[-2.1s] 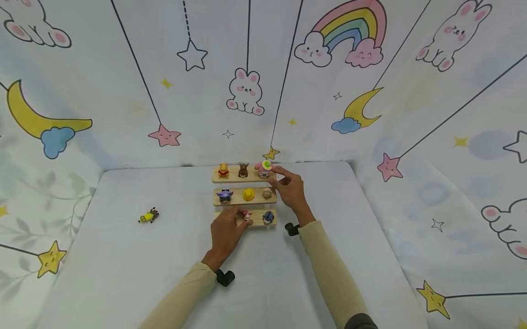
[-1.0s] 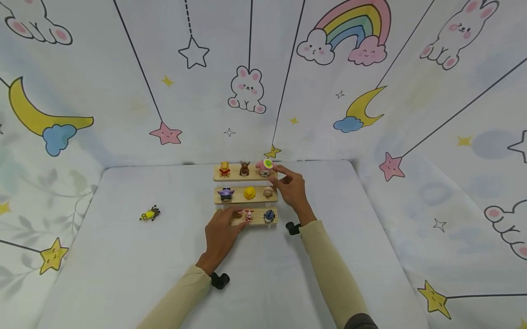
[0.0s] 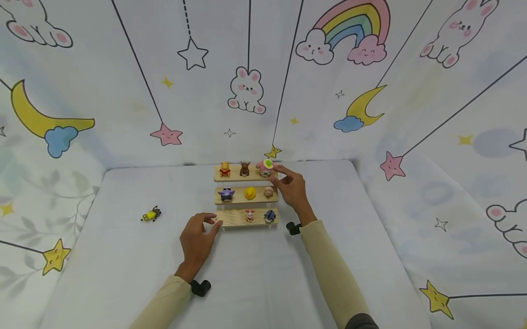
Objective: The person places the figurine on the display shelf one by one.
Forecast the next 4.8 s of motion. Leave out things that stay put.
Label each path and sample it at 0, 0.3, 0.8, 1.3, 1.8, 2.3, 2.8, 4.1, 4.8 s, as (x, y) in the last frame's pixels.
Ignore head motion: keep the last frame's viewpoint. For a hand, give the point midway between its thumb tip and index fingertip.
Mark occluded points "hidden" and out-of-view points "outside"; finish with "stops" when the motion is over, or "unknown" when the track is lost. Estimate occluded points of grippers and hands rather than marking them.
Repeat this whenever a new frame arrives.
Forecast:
yellow and brown figurine: (152, 216) (152, 216) (152, 216) (152, 216) (151, 215) (150, 215) (150, 215) (149, 212) (163, 210)
left hand: (219, 220) (212, 220) (196, 220) (184, 220) (166, 216) (155, 211) (155, 214) (152, 211) (164, 210)

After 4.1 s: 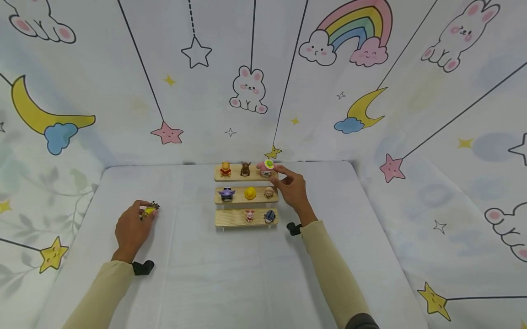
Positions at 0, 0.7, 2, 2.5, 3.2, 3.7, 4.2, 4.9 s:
yellow and brown figurine: (149, 210) (163, 209) (172, 208) (183, 203) (207, 206) (219, 211) (223, 215) (224, 213)
left hand: (152, 209) (164, 208) (173, 209) (186, 204) (211, 207) (222, 211) (226, 216) (227, 215)

